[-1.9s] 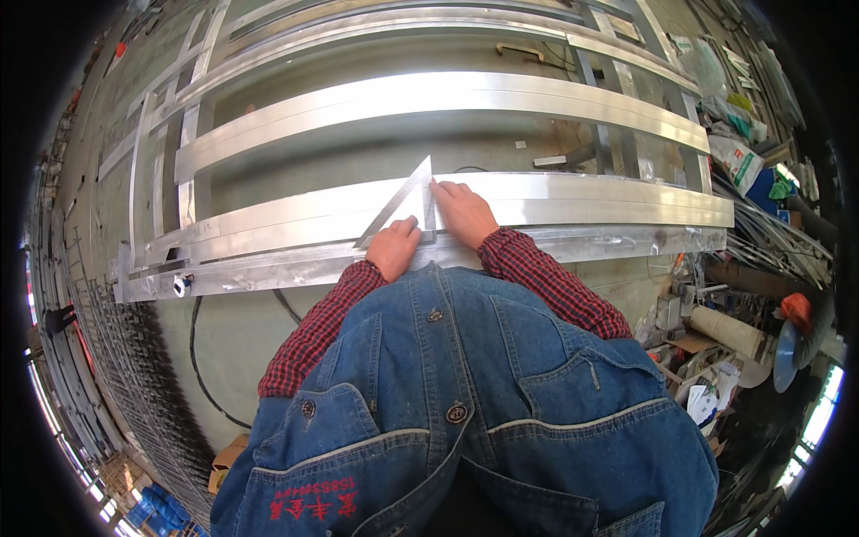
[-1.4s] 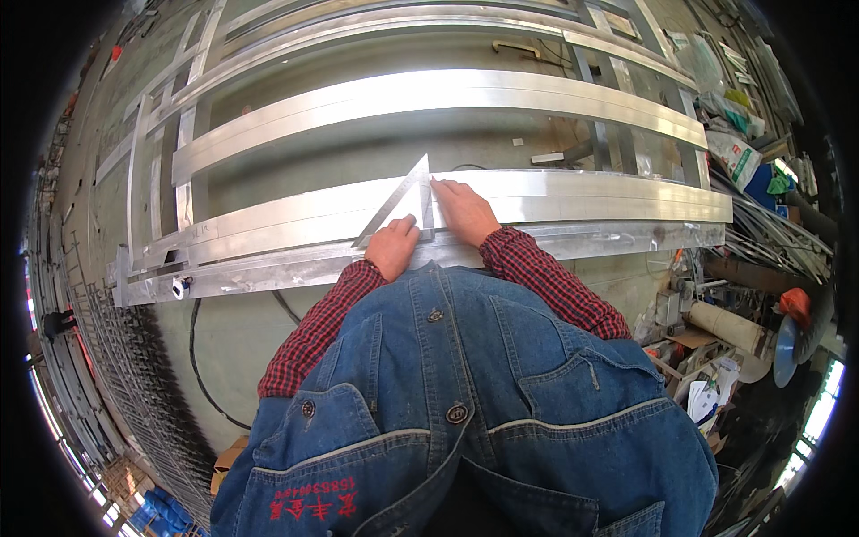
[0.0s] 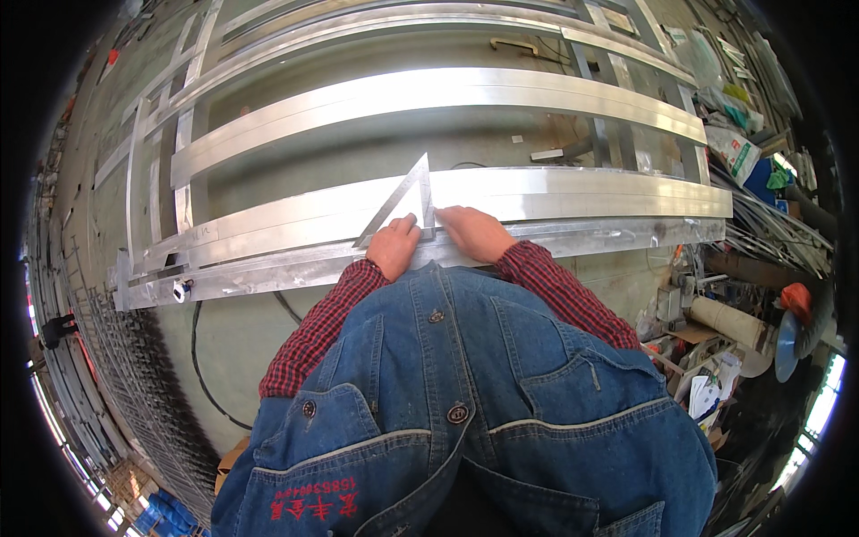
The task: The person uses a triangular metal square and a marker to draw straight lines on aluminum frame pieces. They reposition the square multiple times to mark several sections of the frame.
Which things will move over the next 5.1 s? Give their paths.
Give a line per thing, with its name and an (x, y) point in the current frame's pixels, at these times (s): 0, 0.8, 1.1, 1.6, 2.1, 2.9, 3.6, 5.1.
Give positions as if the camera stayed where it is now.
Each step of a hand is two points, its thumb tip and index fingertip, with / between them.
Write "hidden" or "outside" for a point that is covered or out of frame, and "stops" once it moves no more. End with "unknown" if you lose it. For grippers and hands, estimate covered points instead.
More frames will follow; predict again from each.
triangular metal square: (407, 204) (375, 208) (376, 207) (377, 207) (377, 206) (378, 206) (348, 213) (351, 211)
small thin marker: (438, 211) (432, 222) (431, 222) (420, 207) (406, 184) (402, 181) (423, 234) (400, 214)
left hand: (410, 243)/(413, 232) (380, 245)/(382, 234) (381, 244)/(382, 235) (382, 243)/(383, 234) (381, 245)/(384, 236) (384, 245)/(385, 235) (353, 251)/(353, 238) (356, 248)/(357, 239)
right hand: (448, 226)/(439, 211) (432, 230)/(430, 220) (431, 229)/(429, 220) (425, 219)/(422, 206) (414, 205)/(408, 184) (411, 198)/(403, 184) (424, 235)/(424, 232) (400, 219)/(400, 210)

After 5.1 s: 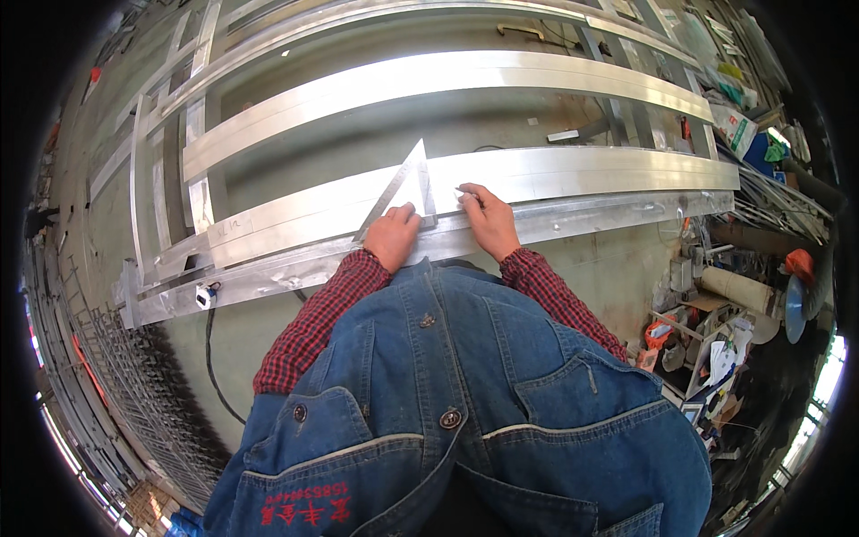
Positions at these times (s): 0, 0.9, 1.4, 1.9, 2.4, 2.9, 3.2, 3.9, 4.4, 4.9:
triangular metal square: (405, 192) (405, 192) (403, 192) (375, 198) stops
small thin marker: (464, 192) (432, 166) (448, 240) (441, 216) (435, 217) (435, 215) (431, 211) (416, 198) (401, 176) (400, 191)
left hand: (413, 231)/(413, 221) (412, 232)/(413, 221) (411, 232)/(411, 221) (383, 236)/(386, 223) stops
right hand: (466, 197)/(462, 188) (442, 182)/(432, 169) (456, 247)/(447, 240) (436, 221)/(440, 218) (433, 221)/(433, 216) (432, 219)/(432, 214) (430, 216)/(430, 210) (422, 213)/(417, 197) (410, 195)/(402, 175) (411, 208)/(402, 191)

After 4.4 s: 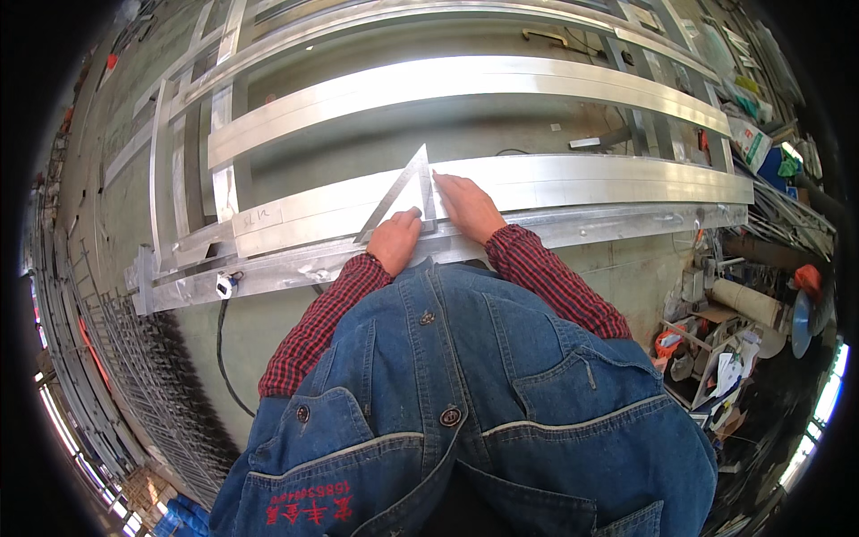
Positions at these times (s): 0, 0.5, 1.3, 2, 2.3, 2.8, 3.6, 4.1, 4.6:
triangular metal square: (407, 195) (407, 195) (378, 200) (378, 201) (378, 201) (378, 200) (356, 205) (349, 205) (349, 207)
small thin marker: (436, 175) (434, 189) (439, 219) (432, 211) (415, 198) (401, 178) (414, 228) (402, 229) (390, 217)
left hand: (413, 235)/(416, 224) (413, 235)/(416, 223) (385, 238)/(386, 227) (386, 238)/(387, 228) (386, 239)/(387, 228) (386, 238)/(386, 229) (361, 244)/(363, 235) stops
right hand: (444, 195)/(437, 174) (446, 207)/(437, 190) (440, 227)/(438, 219) (433, 218)/(429, 209) (422, 214)/(416, 197) (408, 198)/(401, 181) (411, 234)/(415, 231) (399, 233)/(405, 229) (392, 227)/(390, 214)

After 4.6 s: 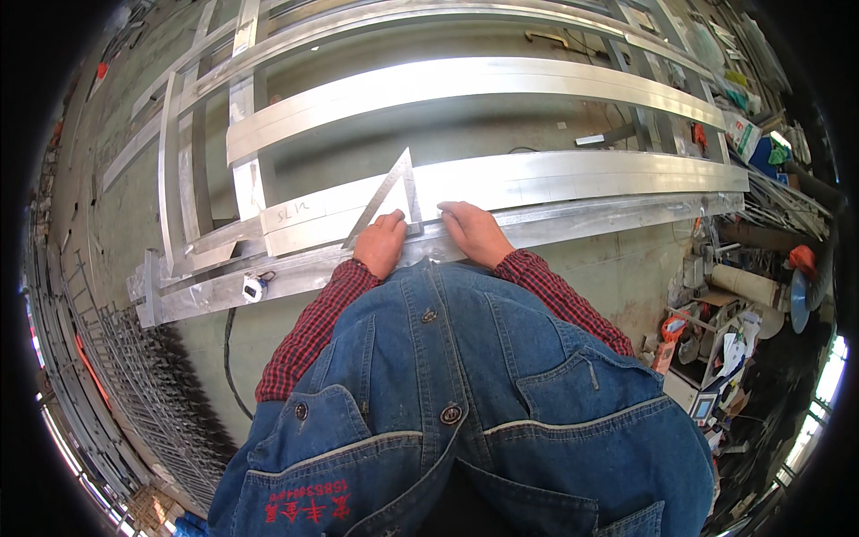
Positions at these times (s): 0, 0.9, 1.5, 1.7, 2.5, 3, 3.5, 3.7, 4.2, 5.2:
triangular metal square: (392, 200) (392, 200) (377, 202) (364, 205) (364, 206) (364, 205) (362, 205) (364, 204) (362, 207) (332, 212)
small thin marker: (443, 208) (418, 188) (435, 230) (429, 229) (414, 218) (402, 207) (386, 179) (385, 180) (411, 249) (399, 220)
left hand: (401, 237)/(402, 226) (401, 236)/(403, 226) (384, 240)/(386, 228) (371, 243)/(373, 231) (370, 242)/(372, 232) (373, 242)/(373, 231) (372, 241)/(374, 231) (372, 242)/(374, 232) (368, 244)/(369, 233) (342, 251)/(342, 240)
right hand: (447, 218)/(442, 206) (429, 205)/(418, 190) (436, 236)/(436, 233) (431, 235)/(429, 229) (418, 225)/(415, 215) (409, 221)/(403, 206) (398, 198)/(388, 180) (396, 199)/(387, 182) (412, 252)/(412, 249) (398, 227)/(399, 222)

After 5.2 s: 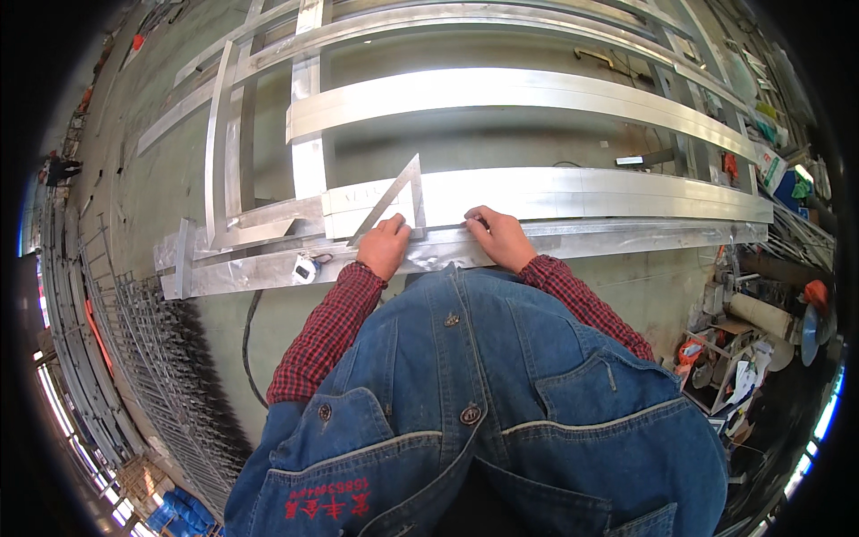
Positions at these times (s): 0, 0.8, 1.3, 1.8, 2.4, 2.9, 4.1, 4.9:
triangular metal square: (397, 201) (403, 202) (404, 203) (403, 202) (375, 205) stops
small thin marker: (471, 217) (447, 206) (428, 181) (438, 244) (428, 242) (428, 244) (420, 231) (413, 217)
left hand: (403, 241)/(404, 231) (408, 239)/(408, 231) (407, 240)/(409, 232) (409, 239)/(410, 232) (382, 241)/(383, 232) stops
right hand: (470, 223)/(469, 219) (453, 222)/(448, 205) (440, 200)/(430, 181) (440, 248)/(439, 242) (431, 248)/(430, 244) (428, 249)/(428, 245) (424, 241)/(423, 231) (419, 233)/(416, 214)

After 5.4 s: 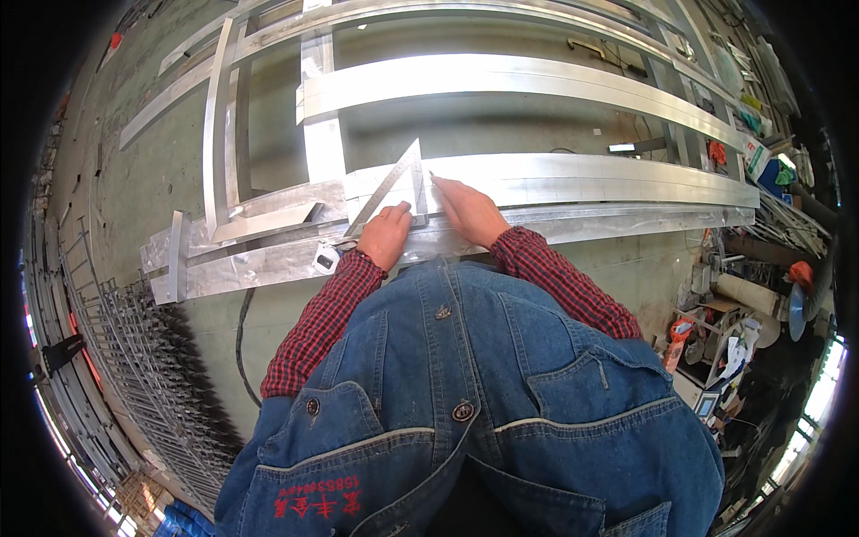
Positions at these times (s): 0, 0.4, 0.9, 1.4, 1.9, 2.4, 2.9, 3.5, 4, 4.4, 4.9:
triangular metal square: (399, 189) (399, 190) (401, 189) (383, 192) (374, 195) stops
small thin marker: (434, 177) (425, 165) (441, 241) (452, 231) (452, 216) (431, 217) (425, 218) (427, 218) (425, 217) (424, 217) (418, 208)
left hand: (404, 228)/(407, 216) (404, 227)/(407, 216) (406, 228)/(408, 216) (389, 231)/(390, 220) (380, 236)/(383, 222) (371, 233)/(378, 224) stops
right hand: (443, 198)/(436, 176) (436, 181)/(427, 164) (449, 247)/(441, 238) (454, 237)/(452, 233) (452, 221)/(451, 218) (431, 220)/(431, 218) stops

